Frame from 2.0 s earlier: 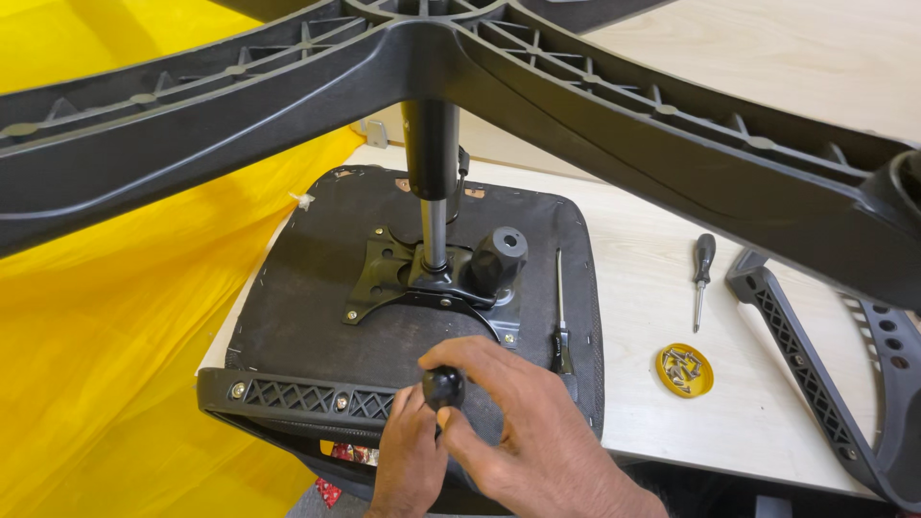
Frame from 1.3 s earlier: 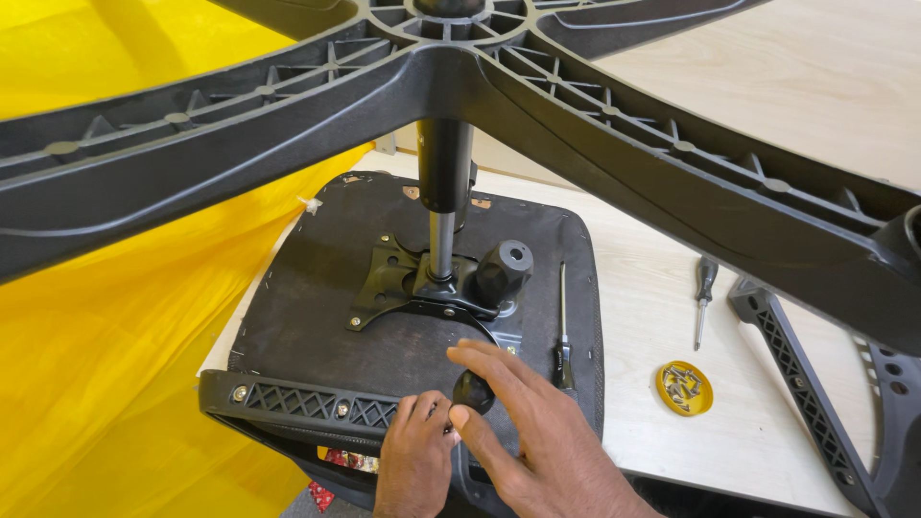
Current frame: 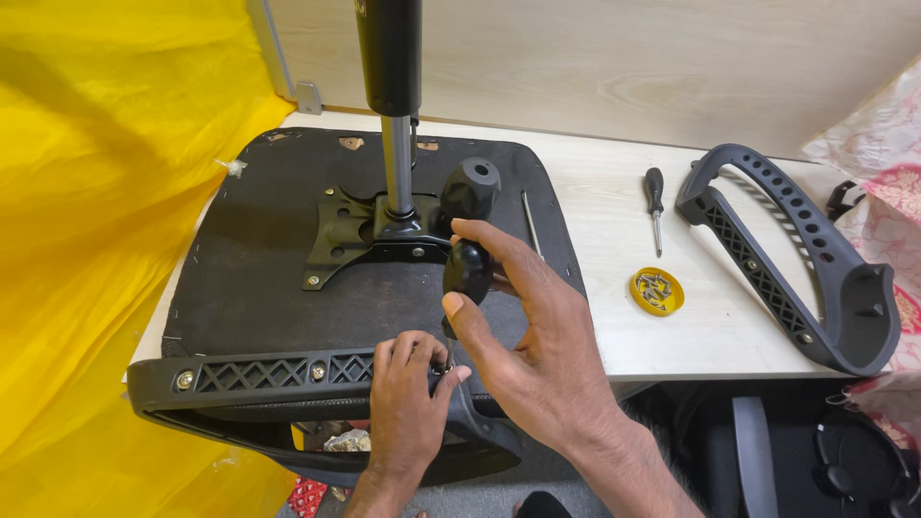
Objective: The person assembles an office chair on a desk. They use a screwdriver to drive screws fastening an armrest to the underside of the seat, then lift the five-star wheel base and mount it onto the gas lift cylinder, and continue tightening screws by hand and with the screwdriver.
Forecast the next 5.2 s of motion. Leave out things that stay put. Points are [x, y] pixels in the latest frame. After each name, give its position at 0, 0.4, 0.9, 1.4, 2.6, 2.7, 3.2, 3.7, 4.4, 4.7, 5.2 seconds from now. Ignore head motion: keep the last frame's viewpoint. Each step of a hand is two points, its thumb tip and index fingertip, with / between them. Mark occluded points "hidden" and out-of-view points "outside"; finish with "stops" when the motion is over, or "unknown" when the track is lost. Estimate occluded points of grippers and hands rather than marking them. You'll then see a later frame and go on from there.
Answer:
large black-handled screwdriver: [462, 292] [472, 289] [466, 281] [482, 285] [456, 287] [456, 283] [451, 285] [464, 283] [458, 282] [457, 290] [455, 293]
right hand: [446, 300]/[459, 226] [459, 312]/[475, 224] [454, 300]/[467, 216] [475, 289]/[484, 219] [447, 299]/[455, 222] [432, 299]/[440, 219] [434, 300]/[445, 226] [451, 294]/[455, 225] [445, 289]/[452, 214] [436, 296]/[447, 230] [429, 303]/[444, 234]

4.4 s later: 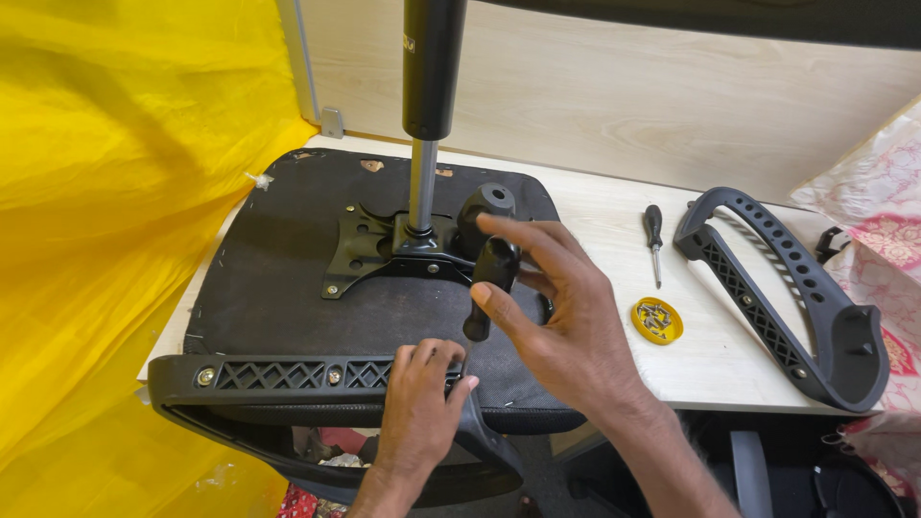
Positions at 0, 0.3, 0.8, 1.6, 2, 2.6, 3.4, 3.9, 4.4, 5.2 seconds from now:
large black-handled screwdriver: [488, 291] [487, 299] [485, 301] [491, 295] [493, 304] [482, 293] [484, 298] [484, 296] [488, 298] [679, 350]
silver screw: [463, 374] [463, 372] [463, 376] [464, 378] [459, 371] [459, 369] [461, 372] [455, 372] [461, 371] [539, 347]
left hand: [476, 384]/[459, 363] [473, 385]/[462, 372] [477, 388]/[461, 359] [472, 386]/[464, 369] [470, 378]/[455, 357] [469, 380]/[452, 356] [474, 381]/[458, 360] [467, 381]/[461, 367] [481, 380]/[451, 375] [544, 335]/[527, 341]
right hand: [476, 297]/[484, 230] [468, 303]/[480, 244] [461, 309]/[477, 247] [498, 294]/[492, 234] [489, 301]/[492, 252] [492, 288]/[488, 222] [460, 297]/[475, 249] [470, 299]/[482, 237] [472, 309]/[479, 248] [638, 278]/[632, 253]

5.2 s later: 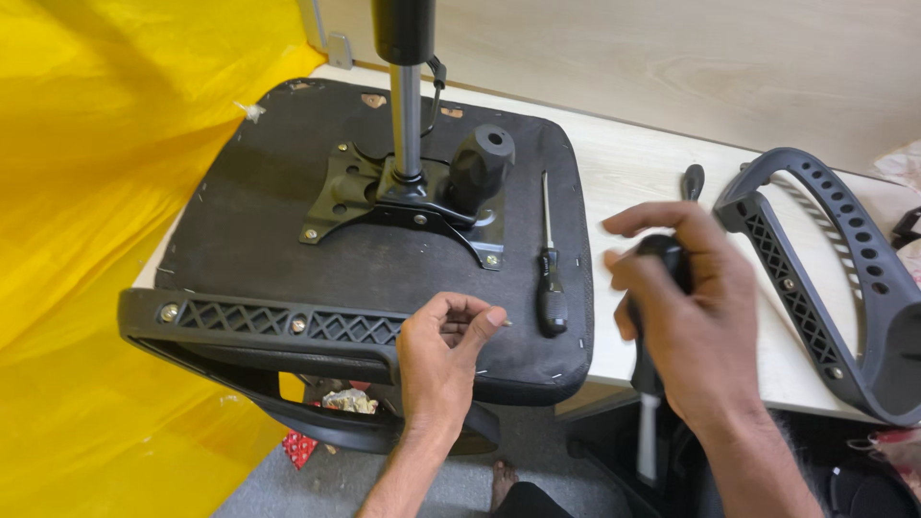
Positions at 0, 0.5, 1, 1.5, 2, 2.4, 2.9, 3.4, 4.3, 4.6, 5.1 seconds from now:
large black-handled screwdriver: [652, 345] [685, 301] [727, 286] [691, 300] [737, 353] [683, 360] [583, 306] [635, 241] [367, 241] [333, 239] [372, 244]
silver screw: [502, 322] [631, 301] [682, 276] [656, 300] hidden hidden hidden hidden hidden hidden hidden
left hand: [507, 310]/[491, 314] [633, 287]/[615, 289] [534, 350]/[504, 314] [483, 358]/[455, 326] [488, 352]/[460, 320] [491, 354]/[464, 319] [496, 367]/[465, 320] [399, 363]/[367, 330] [342, 384]/[339, 325] [335, 383]/[334, 325] [314, 371]/[286, 310]
right hand: [615, 255]/[615, 223] [626, 310]/[625, 303] [694, 288]/[694, 282] [664, 305]/[667, 302] [685, 309]/[689, 297] [640, 319]/[648, 289] [563, 266]/[579, 250] [634, 178]/[656, 154] [333, 233]/[371, 139] [305, 238]/[349, 154] [352, 230]/[392, 173]

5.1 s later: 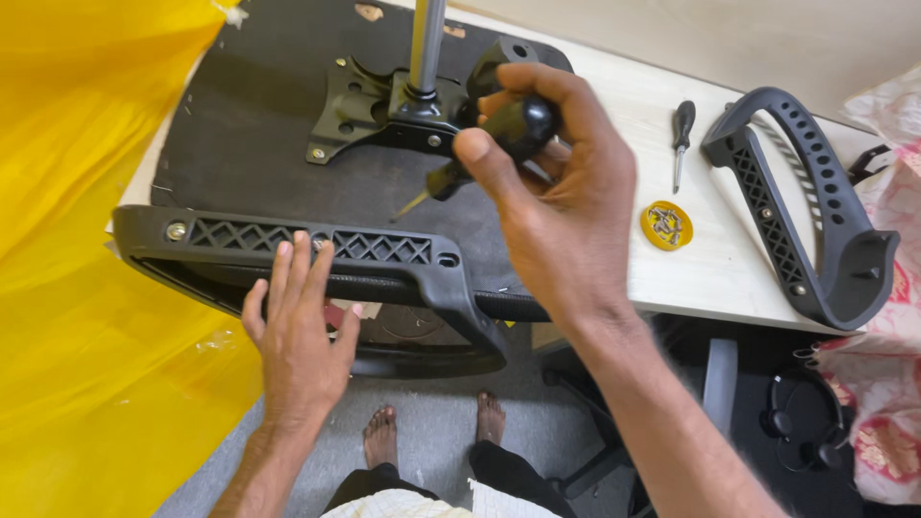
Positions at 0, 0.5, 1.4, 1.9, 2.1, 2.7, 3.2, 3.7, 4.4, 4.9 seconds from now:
large black-handled screwdriver: [475, 161] [351, 158] [304, 148] [291, 152] [292, 154] [272, 160] [247, 143] [256, 166] [231, 134] [216, 190]
left hand: [353, 310]/[323, 247] [328, 261]/[319, 233] [334, 256]/[313, 243] [332, 257]/[316, 253] [334, 257]/[321, 253] [327, 251]/[316, 249] [325, 245]/[319, 245] [319, 233]/[309, 223] [320, 245]/[309, 235] [335, 268]/[316, 250]
right hand: [460, 144]/[499, 84] [318, 139]/[349, 74] [238, 151]/[320, 119] [275, 165]/[312, 132] [279, 165]/[313, 132] [194, 199]/[213, 78] [222, 162]/[271, 135] [250, 199]/[269, 181] [186, 157]/[213, 90] [215, 224]/[223, 170]

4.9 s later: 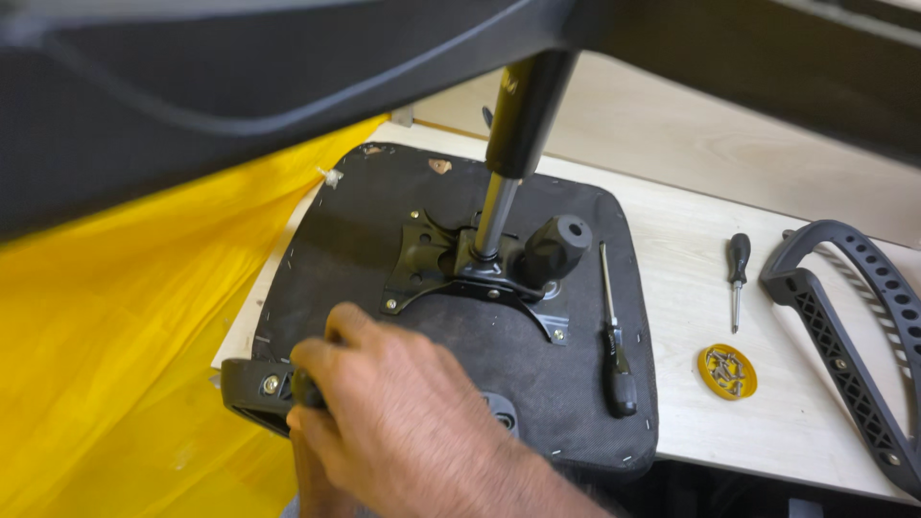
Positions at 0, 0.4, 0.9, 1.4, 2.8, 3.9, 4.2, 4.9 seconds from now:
large black-handled screwdriver: [308, 388] [338, 371] [369, 343] [379, 356] [383, 356] [376, 364] [366, 358] [357, 367]
left hand: [387, 394]/[371, 375] [393, 402]/[378, 371] [396, 410]/[382, 381] [386, 407]/[375, 381] [406, 426]/[401, 395] [397, 425]/[384, 393] [392, 425]/[377, 386] [373, 404]/[365, 383]
right hand: [306, 423]/[314, 366] [330, 401]/[338, 343] [383, 404]/[365, 364] [376, 380]/[370, 317] [372, 406]/[353, 352] [367, 384]/[364, 334] [359, 382]/[358, 328] [344, 391]/[375, 336]

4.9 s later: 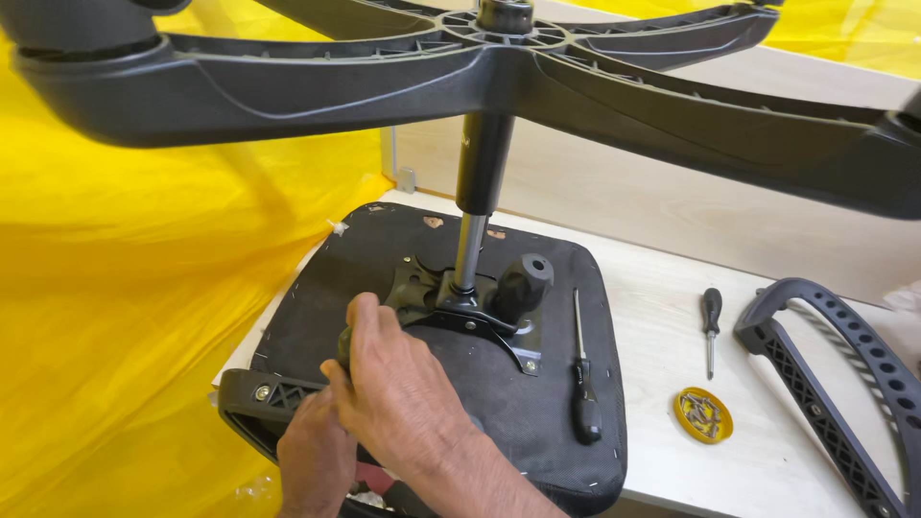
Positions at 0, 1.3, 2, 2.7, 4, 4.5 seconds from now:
left hand: [365, 414]/[359, 393] [381, 417]/[372, 389] [380, 420]/[370, 394] [367, 413]/[361, 398] [363, 398]/[347, 401] [365, 387]/[364, 363]
right hand: [335, 372]/[365, 327] [325, 330]/[361, 296] [318, 342]/[354, 308] [315, 353]/[340, 311] [313, 347]/[346, 284] [322, 334]/[359, 274]

